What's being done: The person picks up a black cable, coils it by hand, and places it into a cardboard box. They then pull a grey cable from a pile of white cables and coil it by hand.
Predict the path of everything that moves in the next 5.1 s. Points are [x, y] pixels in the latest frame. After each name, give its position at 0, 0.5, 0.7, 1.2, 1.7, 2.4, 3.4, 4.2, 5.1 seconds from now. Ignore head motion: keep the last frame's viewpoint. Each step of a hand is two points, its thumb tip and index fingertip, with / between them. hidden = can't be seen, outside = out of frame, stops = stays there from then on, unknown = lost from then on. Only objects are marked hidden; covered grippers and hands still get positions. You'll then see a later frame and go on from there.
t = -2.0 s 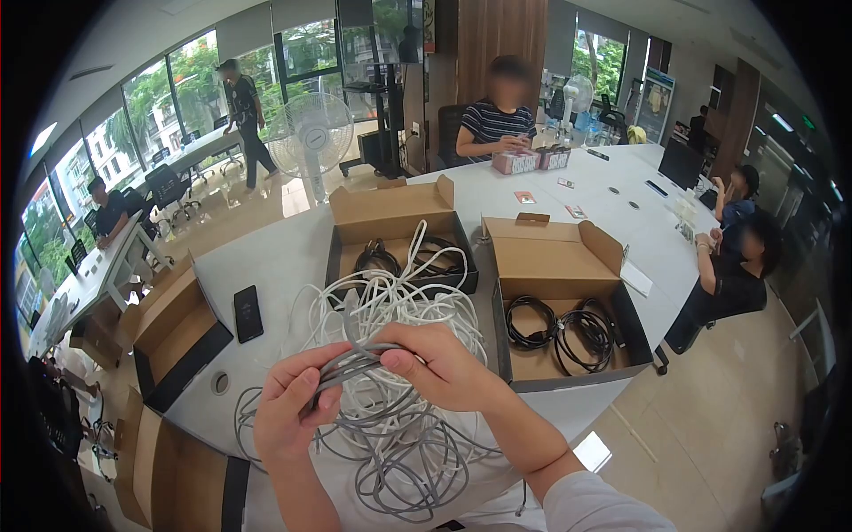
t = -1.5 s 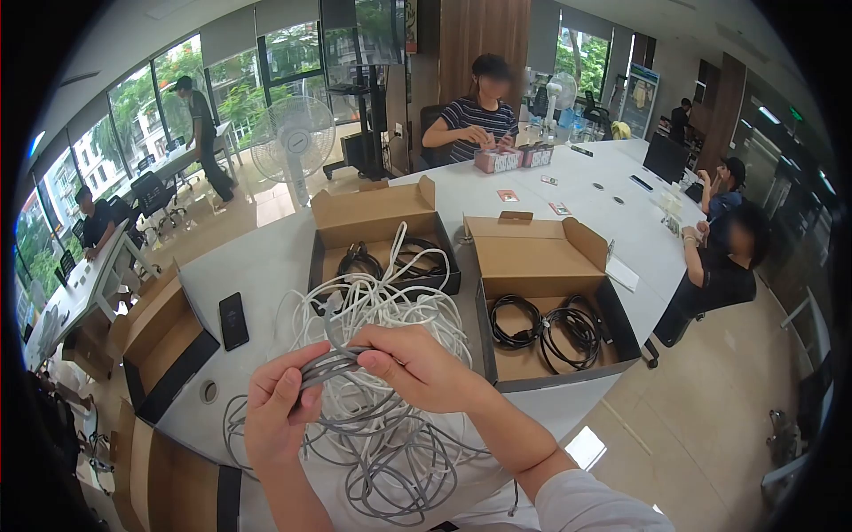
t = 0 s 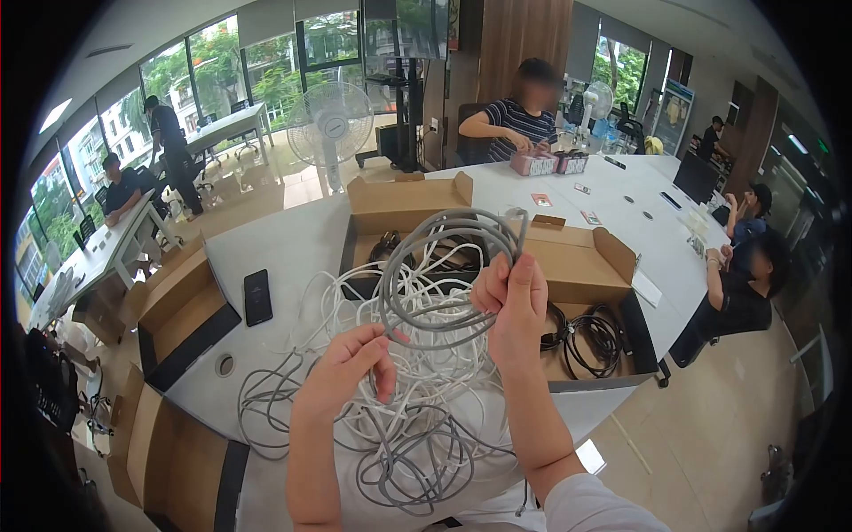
grey cable: [449, 277] [368, 330] [348, 334] [374, 356] [415, 293] [374, 326] [441, 361] [405, 363] [494, 332]
left hand: [384, 340]/[403, 340] [314, 304]/[356, 295] [301, 311]/[322, 285] [324, 372]/[354, 297] [392, 361]/[388, 304] [321, 318]/[350, 310] [352, 343]/[375, 381] [305, 352]/[329, 373] [324, 393]/[385, 335]
right hand: [532, 254]/[503, 281] [407, 361]/[410, 339] [405, 357]/[395, 343] [405, 327]/[410, 266] [467, 263]/[456, 282] [404, 298]/[402, 316] [484, 276]/[446, 333] [432, 323]/[417, 342] [498, 261]/[491, 272]

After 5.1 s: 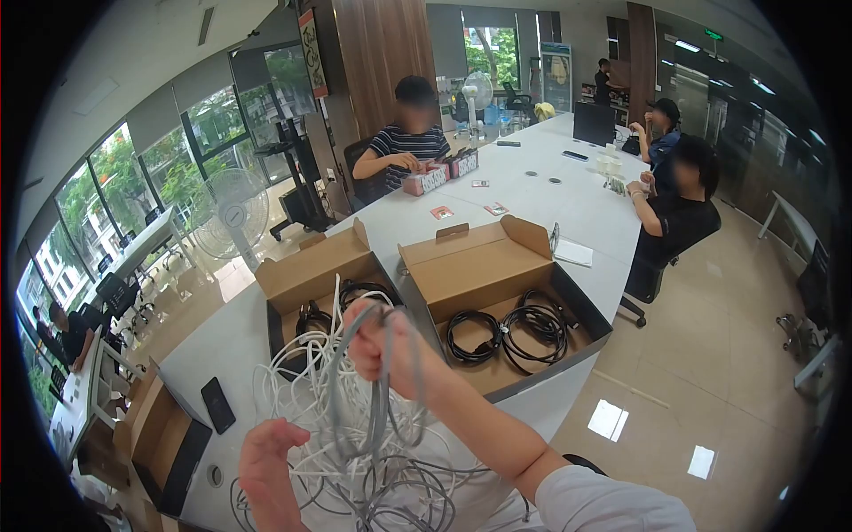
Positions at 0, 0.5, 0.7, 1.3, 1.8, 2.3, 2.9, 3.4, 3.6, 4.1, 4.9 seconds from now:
grey cable: [377, 386] [444, 325] [419, 341] [324, 414] [293, 410] [259, 405] [283, 408] [294, 399] [295, 397] [294, 405] [301, 404]
left hand: [237, 482]/[280, 421] [373, 461]/[362, 434] [365, 456]/[364, 447] [320, 443]/[288, 387] [235, 421]/[252, 438] [206, 423]/[224, 444] [218, 421]/[239, 438] [228, 423]/[256, 435] [233, 422]/[258, 432] [236, 424]/[263, 436] [244, 439]/[278, 453]
right hand: [354, 320]/[352, 332] [386, 283]/[381, 293] [360, 301]/[359, 319] [330, 368]/[322, 359] [306, 394]/[299, 360] [308, 369]/[313, 398] [310, 376]/[296, 388] [319, 353]/[298, 357] [318, 357]/[296, 337] [324, 363]/[302, 339] [315, 382]/[301, 357]

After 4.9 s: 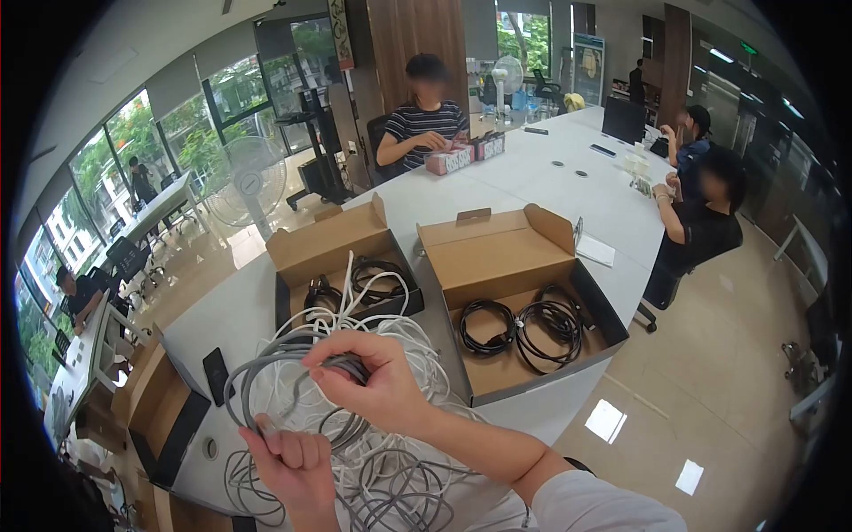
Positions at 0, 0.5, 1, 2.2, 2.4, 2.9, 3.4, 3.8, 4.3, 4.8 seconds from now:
grey cable: [301, 396] [318, 400] [344, 404] [313, 402] [319, 405] [319, 398] [321, 391] [296, 398] [328, 394] [332, 402]
left hand: [238, 427]/[274, 444] [287, 463]/[318, 463] [300, 459]/[328, 465] [246, 409]/[277, 420] [248, 416]/[281, 428] [254, 424]/[286, 436] [286, 412]/[314, 425] [242, 405]/[267, 422] [283, 397]/[307, 414] [280, 412]/[319, 430]
right hand: [317, 376]/[304, 347] [314, 360]/[314, 308] [335, 352]/[340, 338] [331, 366]/[304, 371] [333, 373]/[310, 372] [318, 381]/[301, 306] [311, 352]/[329, 336] [311, 353]/[302, 342] [316, 351]/[331, 335] [325, 363]/[336, 350]

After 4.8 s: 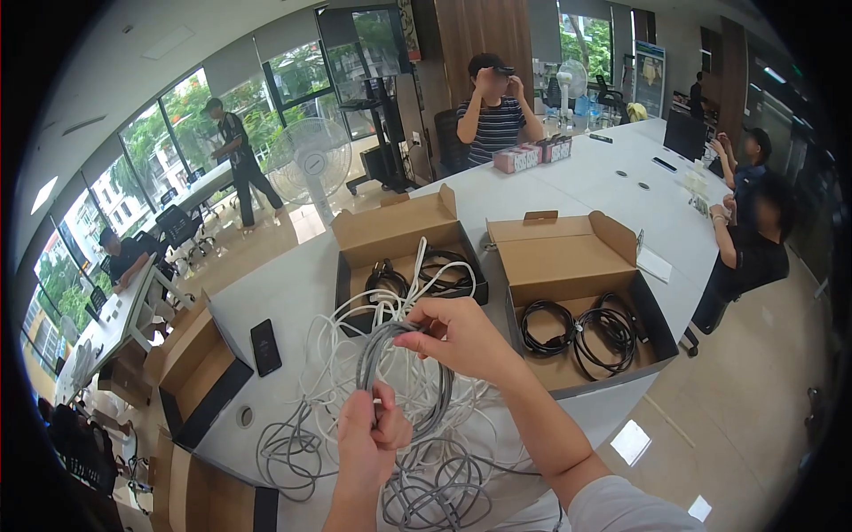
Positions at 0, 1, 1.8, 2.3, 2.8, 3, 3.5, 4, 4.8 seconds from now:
grey cable: [405, 383] [413, 390] [380, 379] [381, 365] [415, 350] [411, 362] [396, 368] [371, 347] [371, 351]
left hand: [351, 388]/[387, 410] [433, 428]/[432, 413] [322, 375]/[336, 389] [325, 370]/[344, 372] [382, 421]/[385, 381] [406, 448]/[394, 416] [416, 459]/[381, 426] [348, 422]/[346, 406] [313, 375]/[335, 381]
right hand: [401, 343]/[412, 331] [387, 342]/[374, 301] [401, 336]/[399, 276] [405, 320]/[412, 285] [445, 286]/[448, 260] [434, 295]/[432, 272] [421, 301]/[420, 281] [428, 300]/[435, 274] [415, 321]/[430, 285]

